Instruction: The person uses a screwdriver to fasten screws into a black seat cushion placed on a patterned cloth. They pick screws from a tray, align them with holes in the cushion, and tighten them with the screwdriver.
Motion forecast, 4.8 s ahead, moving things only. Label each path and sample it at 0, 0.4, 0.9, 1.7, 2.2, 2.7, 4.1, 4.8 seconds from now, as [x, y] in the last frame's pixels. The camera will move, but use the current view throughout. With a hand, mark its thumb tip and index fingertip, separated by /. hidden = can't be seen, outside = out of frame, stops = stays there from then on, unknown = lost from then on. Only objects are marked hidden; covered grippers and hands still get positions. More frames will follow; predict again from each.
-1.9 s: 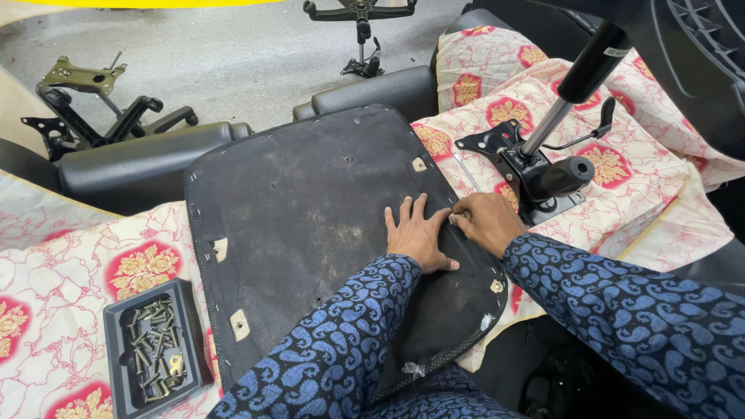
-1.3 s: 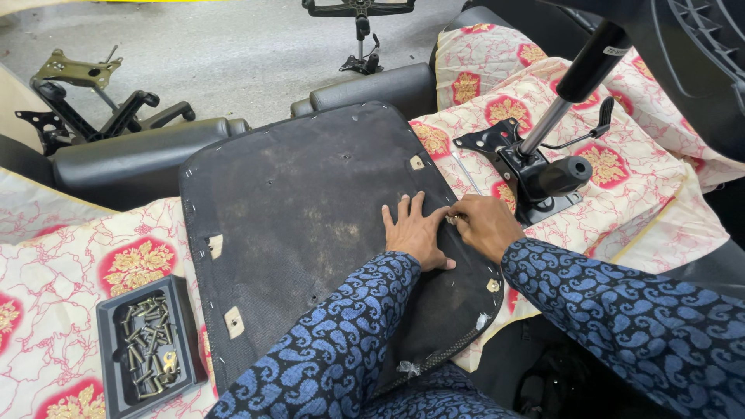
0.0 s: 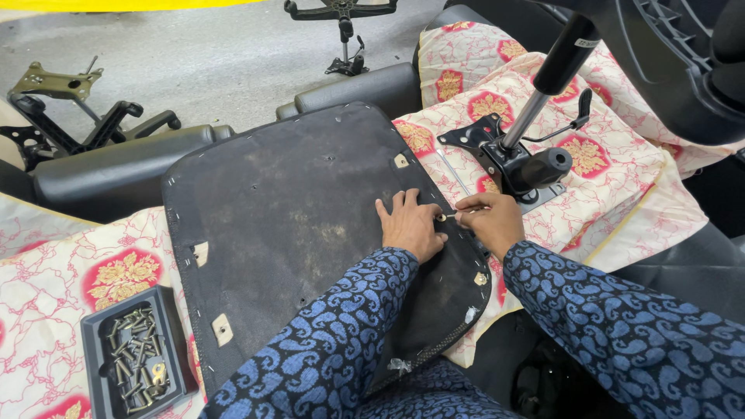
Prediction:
black-handled screwdriver: hidden hidden hidden hidden [468, 248] [468, 248] [483, 195] [538, 253]
small metal screw: [449, 215] [455, 226] [393, 222] hidden hidden hidden hidden hidden
small brass washer: [441, 218] hidden hidden hidden [127, 376] stops
left hand: [444, 241]/[438, 216] [438, 228]/[433, 216] [352, 213]/[349, 214] [111, 368]/[107, 371] [166, 296]/[159, 295] [330, 262]/[314, 241] [355, 264]/[326, 231] [476, 326]/[467, 263]
right hand: [459, 216]/[459, 208] [465, 223]/[463, 216] [399, 221]/[396, 212] [150, 391]/[93, 362] [267, 255]/[254, 240] [481, 225]/[478, 209] [497, 195]/[506, 192] [557, 224]/[577, 198]

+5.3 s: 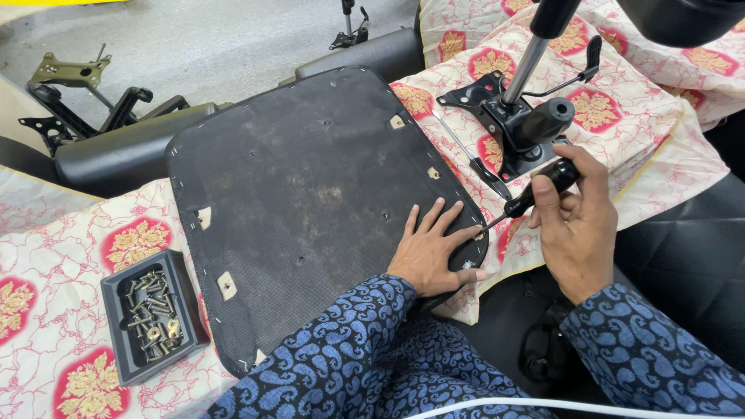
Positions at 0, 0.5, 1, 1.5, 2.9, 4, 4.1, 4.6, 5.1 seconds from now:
black-handled screwdriver: [526, 201] [524, 192] [530, 188] [519, 194] stops
left hand: [485, 282]/[478, 231] [483, 273]/[477, 231] [477, 267]/[476, 227] stops
right hand: [538, 181]/[559, 150] [558, 170]/[551, 142] [569, 162]/[567, 142] [549, 169]/[548, 146] [557, 152]/[561, 134] [558, 160]/[561, 136] [567, 160]/[562, 137] [567, 149]/[556, 135] [573, 148]/[561, 135]

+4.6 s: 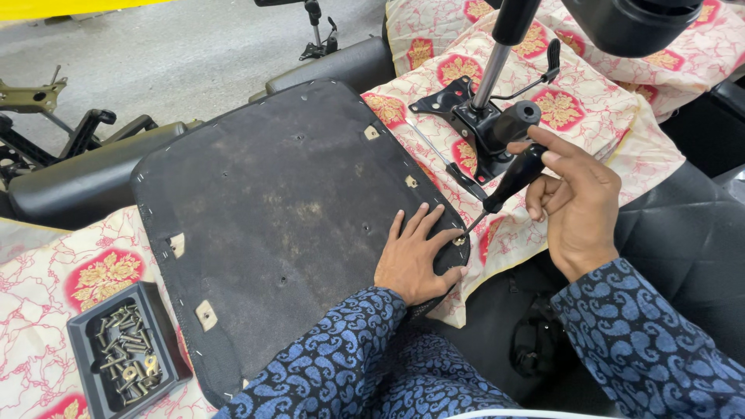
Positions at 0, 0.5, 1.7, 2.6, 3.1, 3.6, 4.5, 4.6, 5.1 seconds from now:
right hand: [544, 153]/[532, 138] [549, 152]/[536, 139] [532, 152]/[532, 132] [537, 152]/[529, 137] [542, 152]/[529, 137] [547, 153]/[533, 143] [541, 155]/[533, 142] [534, 156]/[535, 140] [526, 156]/[533, 136]

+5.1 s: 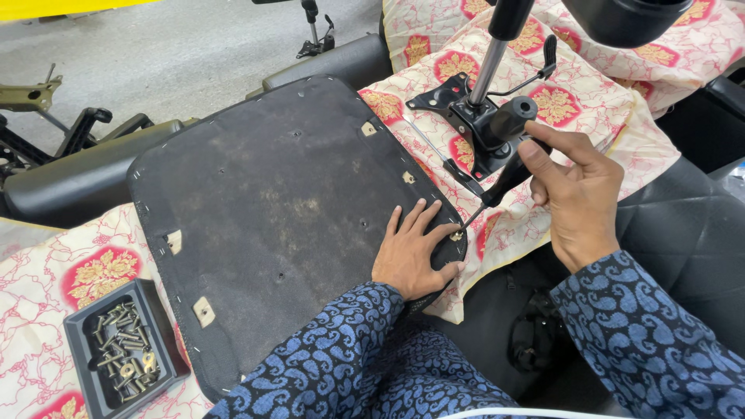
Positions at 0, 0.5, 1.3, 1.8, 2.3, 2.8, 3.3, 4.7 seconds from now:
right hand: [523, 150]/[529, 129] [525, 152]/[525, 136] [543, 141]/[531, 129] [529, 149]/[525, 136] [529, 141]/[527, 137] [533, 145]/[529, 134] [529, 146]/[529, 130] [542, 143]/[531, 126]

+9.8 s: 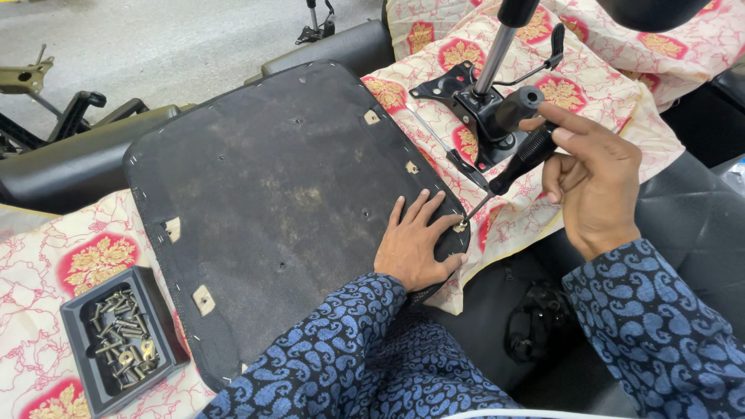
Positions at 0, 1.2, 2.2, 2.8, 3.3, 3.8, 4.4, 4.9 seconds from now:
right hand: [559, 133]/[543, 116] [556, 127]/[540, 110] [536, 125]/[539, 112] [552, 133]/[543, 115] [545, 126]/[542, 112] [530, 126]/[535, 110] [548, 129]/[544, 113] [537, 131]/[540, 115]

